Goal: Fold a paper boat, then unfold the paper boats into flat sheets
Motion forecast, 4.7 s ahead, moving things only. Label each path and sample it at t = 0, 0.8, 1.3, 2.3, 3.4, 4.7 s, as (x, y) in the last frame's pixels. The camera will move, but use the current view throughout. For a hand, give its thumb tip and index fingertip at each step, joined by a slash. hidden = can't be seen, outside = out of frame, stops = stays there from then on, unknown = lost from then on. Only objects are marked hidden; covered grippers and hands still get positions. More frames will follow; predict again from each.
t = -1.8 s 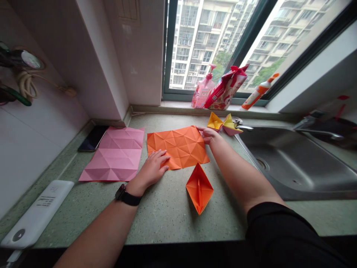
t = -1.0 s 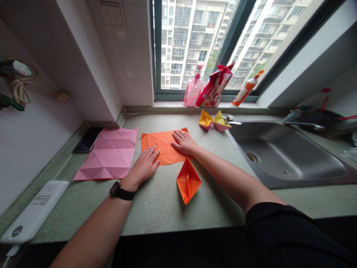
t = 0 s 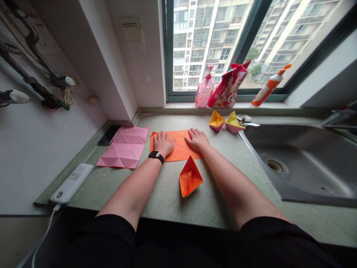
creased orange paper sheet: (177, 145) (177, 145) (175, 145) (97, 126) (129, 146) (129, 144)
left hand: (174, 140)/(168, 133) (162, 134)/(160, 127) (161, 131)/(158, 130) (89, 80)/(92, 81) (137, 146)/(138, 134) (114, 167)/(126, 151)
right hand: (185, 138)/(188, 130) (203, 143)/(204, 137) (209, 139)/(205, 137) (209, 141)/(208, 138) (209, 143)/(208, 141) (210, 143)/(208, 142)

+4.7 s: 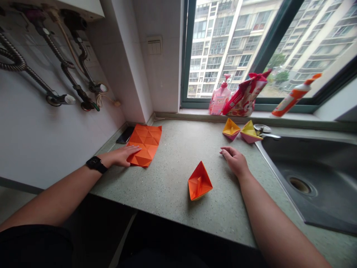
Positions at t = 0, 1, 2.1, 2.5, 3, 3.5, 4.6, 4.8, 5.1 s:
orange origami boat paper: (200, 182) (200, 182) (200, 182) (200, 182) (198, 184) (193, 182) stops
left hand: (128, 164)/(140, 150) (159, 148)/(154, 137) (157, 145)/(158, 140) (190, 158)/(190, 159) (196, 168)/(199, 165) (196, 167)/(198, 167) (195, 168)/(196, 170) (193, 167)/(195, 170) (194, 165)/(195, 168)
right hand: (222, 151)/(220, 150) (222, 151)/(219, 150) (221, 151)/(218, 150) (209, 160)/(205, 158) (200, 168)/(197, 164) stops

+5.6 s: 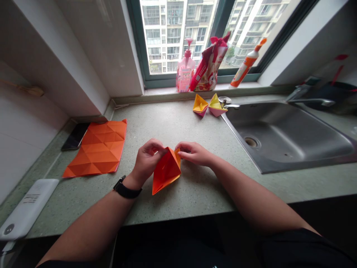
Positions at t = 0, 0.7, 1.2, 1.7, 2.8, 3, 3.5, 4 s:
orange origami boat paper: (166, 170) (153, 137) (156, 142) (158, 140) (155, 132) (158, 131) (143, 125) (146, 122)
yellow paper boat: (178, 158) (154, 178) stops
left hand: (168, 150)/(163, 152) (138, 134)/(134, 135) (144, 137)/(142, 136) (150, 139)/(148, 139) (150, 134)/(151, 135) (152, 135)/(153, 137) (139, 129)/(142, 130) (138, 130)/(139, 130)
right hand: (178, 155)/(175, 155) (179, 144)/(177, 142) (154, 139)/(153, 137) (152, 134)/(152, 136) (159, 114)/(160, 118) (165, 110)/(161, 117) (146, 132)/(154, 119) (157, 127)/(155, 125)

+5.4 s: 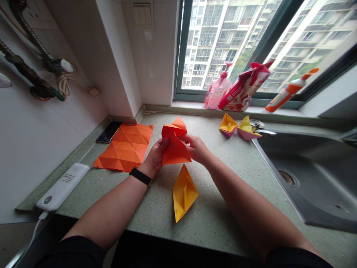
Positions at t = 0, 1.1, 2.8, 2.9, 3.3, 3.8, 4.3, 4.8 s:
orange origami boat paper: (175, 142) (185, 151) (186, 136) (186, 135) (174, 134) (191, 123) (196, 125) (195, 124)
left hand: (171, 139)/(175, 138) (184, 152)/(183, 146) (175, 143)/(177, 140) (180, 150)/(182, 144) (177, 146)/(182, 140) (167, 139)/(164, 135) (179, 147)/(171, 139) (178, 150)/(176, 151)
right hand: (176, 143)/(174, 140) (197, 120)/(195, 131) (197, 123)/(197, 123) unknown

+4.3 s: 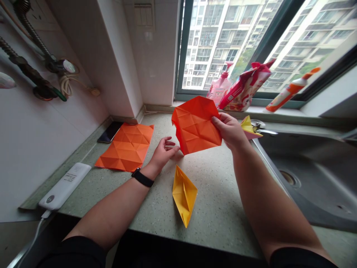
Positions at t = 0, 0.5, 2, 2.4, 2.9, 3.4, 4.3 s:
orange origami boat paper: (196, 124) (196, 123) (193, 133) (189, 134) (187, 136) (187, 133) (185, 141)
left hand: (180, 147)/(172, 139) (179, 150)/(177, 151) (155, 129)/(157, 128) (151, 128)/(151, 130) (151, 129)/(148, 133) (161, 133)/(161, 136) (156, 132)/(156, 136)
right hand: (210, 117)/(211, 118) (213, 114)/(212, 115) (218, 120)/(215, 118) (213, 123)/(209, 121) (212, 123)/(208, 122) (211, 124)/(209, 123) (211, 122)/(210, 128)

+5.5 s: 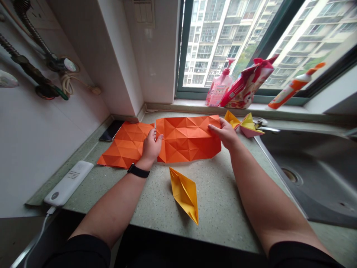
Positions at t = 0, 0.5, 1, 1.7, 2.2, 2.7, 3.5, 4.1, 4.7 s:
orange origami boat paper: (188, 138) (188, 128) (181, 142) (186, 147) (186, 147) (186, 147) (186, 147) (186, 147) (183, 146)
left hand: (164, 137)/(160, 133) (163, 135)/(161, 134) (174, 161)/(185, 150) (186, 161)/(186, 150) (191, 170)/(184, 148) (191, 170)/(186, 149) (190, 169)/(184, 149) (179, 152)/(172, 141) (178, 132)/(171, 131)
right hand: (208, 125)/(210, 122) (212, 120)/(218, 112) (220, 120)/(219, 118) (186, 144)/(182, 138) (177, 139)/(173, 133) (184, 124)/(185, 117) (196, 135)/(202, 127) (188, 168)/(191, 153) (203, 155)/(203, 147)

